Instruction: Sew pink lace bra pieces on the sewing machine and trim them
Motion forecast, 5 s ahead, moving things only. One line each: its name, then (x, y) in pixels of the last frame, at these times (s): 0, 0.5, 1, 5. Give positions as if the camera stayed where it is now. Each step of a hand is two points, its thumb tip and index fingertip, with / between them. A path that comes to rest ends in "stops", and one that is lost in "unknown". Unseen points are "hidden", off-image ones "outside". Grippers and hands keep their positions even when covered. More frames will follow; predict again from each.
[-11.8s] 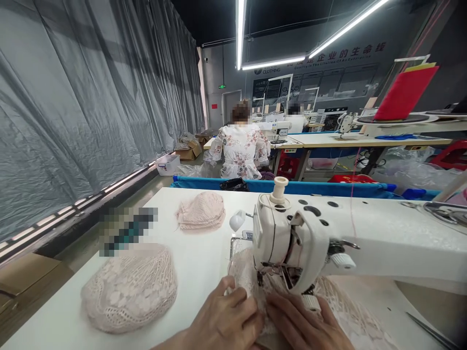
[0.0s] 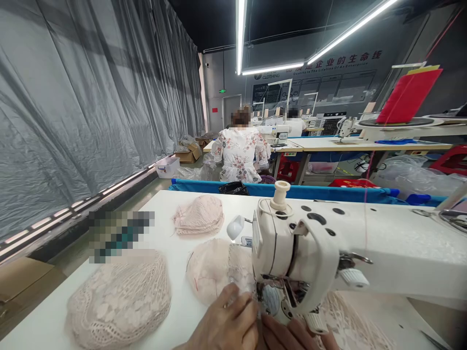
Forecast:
pink lace bra cup piece: (223, 272) (217, 266) outside hidden
left hand: (261, 326)/(254, 324) (232, 305)/(236, 283) outside unknown

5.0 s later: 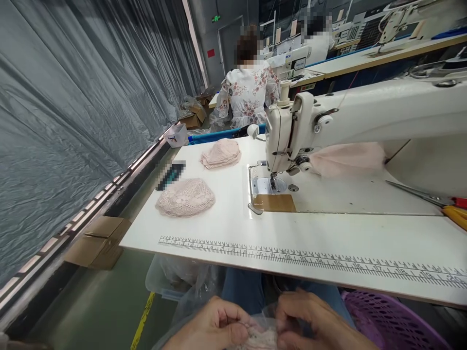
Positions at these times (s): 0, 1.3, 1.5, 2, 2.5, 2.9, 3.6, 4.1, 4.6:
pink lace bra cup piece: (261, 335) (256, 346) (255, 347) outside outside outside (261, 347) (260, 348) (264, 344)
left hand: (250, 332)/(260, 333) outside outside outside outside outside outside outside outside

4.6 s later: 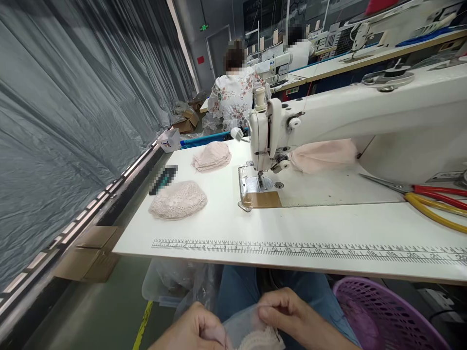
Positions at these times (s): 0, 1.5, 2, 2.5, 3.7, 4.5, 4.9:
pink lace bra cup piece: (254, 332) (239, 347) (242, 346) (245, 345) (245, 333) (249, 338) (248, 348)
left hand: outside (238, 348)/(244, 346) outside/(242, 349) outside/(244, 347) (236, 348)/(236, 313) outside/(247, 341) outside
right hand: (258, 310)/(261, 335) outside outside outside unknown

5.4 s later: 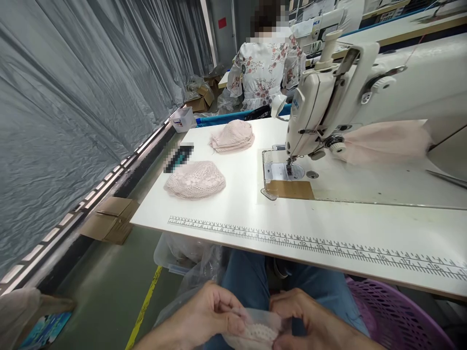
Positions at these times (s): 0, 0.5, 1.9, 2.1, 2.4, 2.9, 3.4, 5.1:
pink lace bra cup piece: (257, 331) (257, 332) (258, 328) (261, 329) (256, 326) (257, 328) (253, 320) (294, 217)
left hand: (252, 330)/(249, 325) (242, 329)/(241, 324) (235, 316)/(235, 318) (233, 315)/(234, 317) (234, 313)/(235, 317) (239, 316)/(238, 320) (239, 301)/(231, 310) (297, 235)/(295, 243)
right hand: outside/(282, 349) outside (284, 299)/(273, 330) (290, 312)/(276, 331) outside/(280, 336) (275, 333)/(280, 338) (267, 298)/(276, 316) (317, 234)/(312, 242)

